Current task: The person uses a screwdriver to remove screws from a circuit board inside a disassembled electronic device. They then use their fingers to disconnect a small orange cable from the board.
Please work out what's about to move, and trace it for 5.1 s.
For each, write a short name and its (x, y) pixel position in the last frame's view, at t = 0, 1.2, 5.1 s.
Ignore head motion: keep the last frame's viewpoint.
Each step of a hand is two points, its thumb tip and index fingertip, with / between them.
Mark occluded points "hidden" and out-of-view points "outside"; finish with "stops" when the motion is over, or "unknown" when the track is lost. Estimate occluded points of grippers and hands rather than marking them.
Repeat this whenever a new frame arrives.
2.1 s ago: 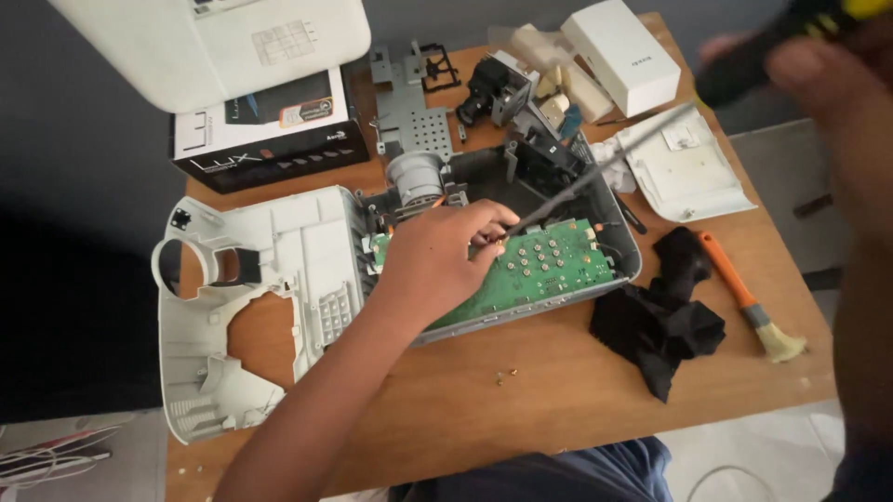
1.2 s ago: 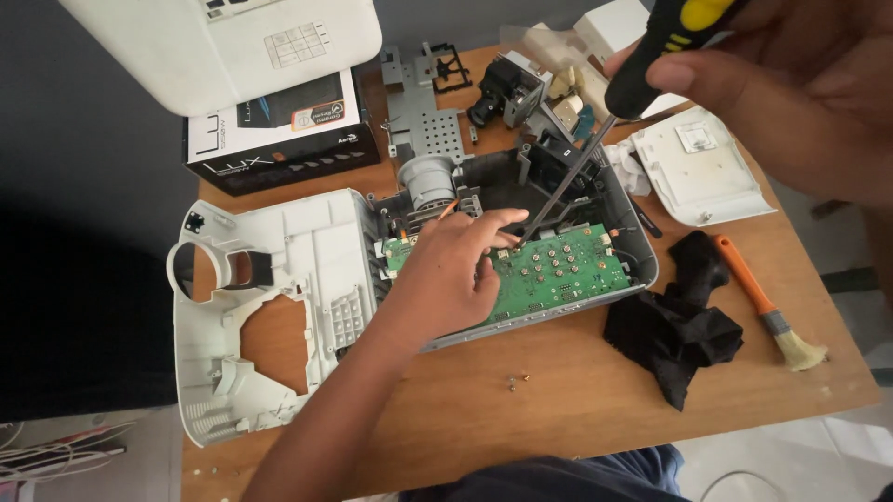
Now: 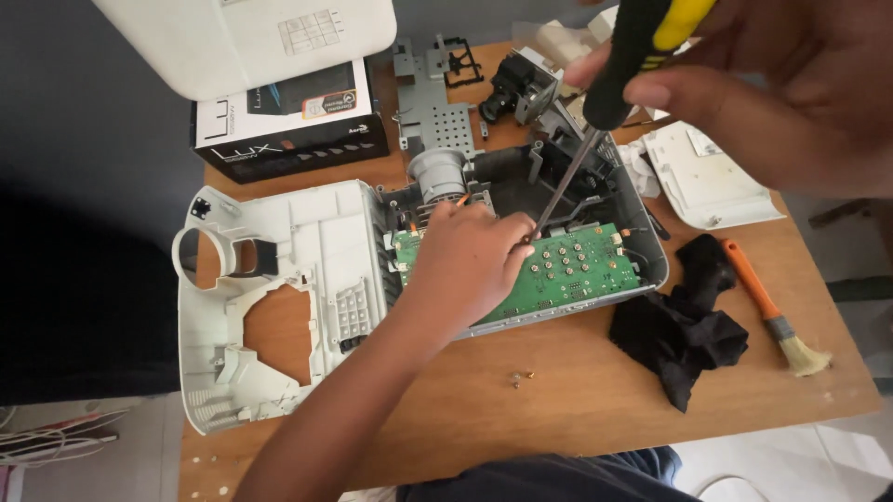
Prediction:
black and yellow screwdriver: (604, 110) (621, 99) (639, 92)
left hand: (526, 251)/(525, 238) (437, 256)/(434, 232) (406, 291)/(405, 272)
right hand: (642, 74)/(629, 11) (678, 47)/outside (787, 9)/(769, 21)

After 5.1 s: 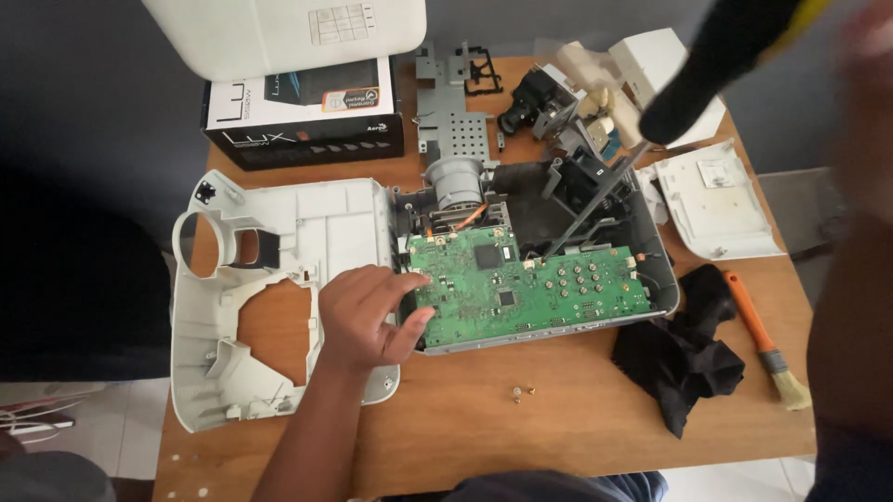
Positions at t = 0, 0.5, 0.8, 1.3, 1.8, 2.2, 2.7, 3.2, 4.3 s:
black and yellow screwdriver: (661, 125) (669, 131) (682, 123) (644, 117) (650, 117) (657, 118) (661, 114) (670, 126) (663, 110)
right hand: (816, 63)/(796, 72) (791, 47)/(763, 39) (812, 23)/(778, 28) outside (780, 9)/outside (789, 13)/outside (759, 26)/(728, 15) (741, 43)/(743, 8) outside

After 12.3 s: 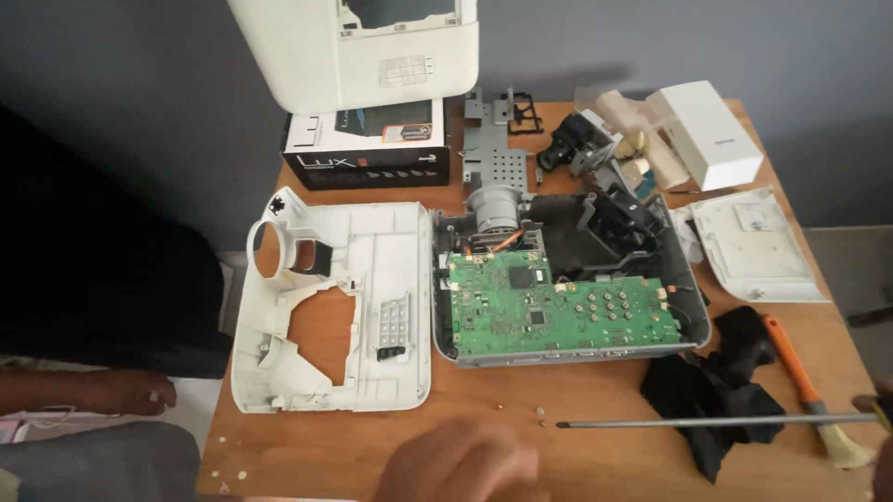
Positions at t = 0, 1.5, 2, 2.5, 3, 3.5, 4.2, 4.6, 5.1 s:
black and yellow screwdriver: hidden (780, 398) (755, 364) (717, 312) (650, 220) (558, 216) (516, 224) (487, 241) (483, 250)
small brass screw: (500, 406) (513, 422) (502, 418) (502, 412) (449, 350) (453, 344) hidden hidden hidden
left hand: (532, 480)/(525, 454) (515, 433)/(500, 411) (505, 428)/(494, 413) (504, 421)/(495, 408) (446, 362)/(439, 352) (451, 356)/(449, 346) (439, 365)/(457, 341) (448, 356)/(455, 340) (464, 340)/(462, 334)

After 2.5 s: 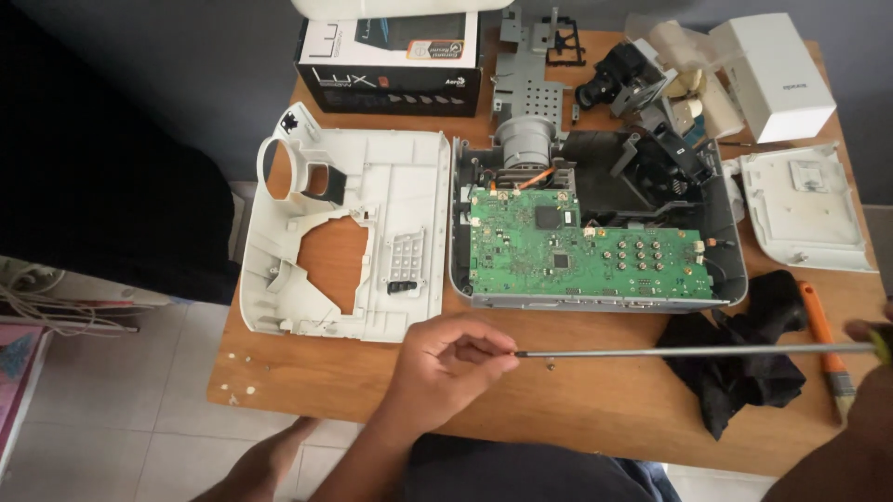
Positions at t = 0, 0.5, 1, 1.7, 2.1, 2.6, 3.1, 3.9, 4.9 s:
black and yellow screwdriver: (759, 272) (716, 152) (619, 128) (571, 130) (539, 140) (539, 140) (545, 149) (535, 158) (522, 162)
small brass screw: (513, 354) (464, 289) (468, 283) hidden hidden hidden hidden hidden hidden
left hand: (515, 363)/(508, 350) (461, 300)/(454, 289) (466, 294)/(465, 283) (453, 302)/(474, 279) (462, 294)/(472, 277) (482, 279)/(479, 272) (479, 278)/(481, 273) (475, 276)/(487, 269) (549, 196)/(473, 154)

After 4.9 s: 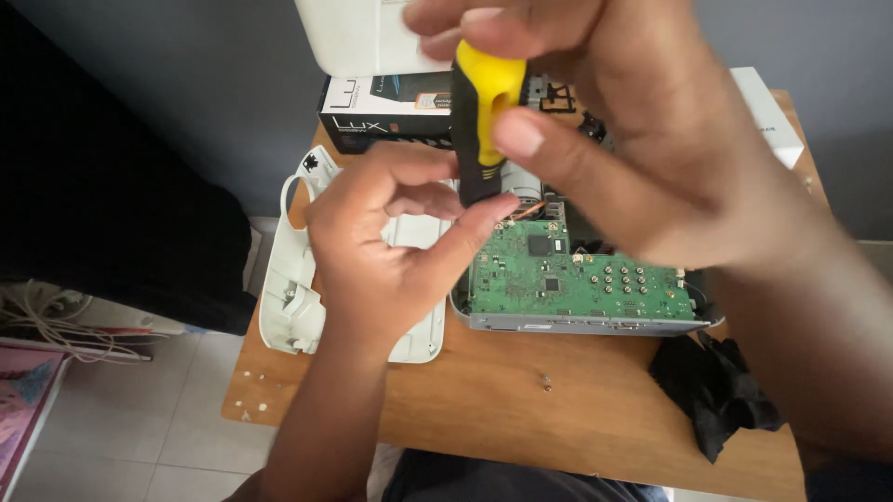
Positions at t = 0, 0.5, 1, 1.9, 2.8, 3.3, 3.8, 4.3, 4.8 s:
left hand: (511, 212)/(449, 180) (526, 230)/(491, 163) (499, 220)/(517, 197) (484, 224)/(472, 235) (465, 235)/(485, 230) (468, 242)/(487, 240) (463, 248)/(486, 240) (464, 253)/(490, 233) (471, 267)/(495, 230)

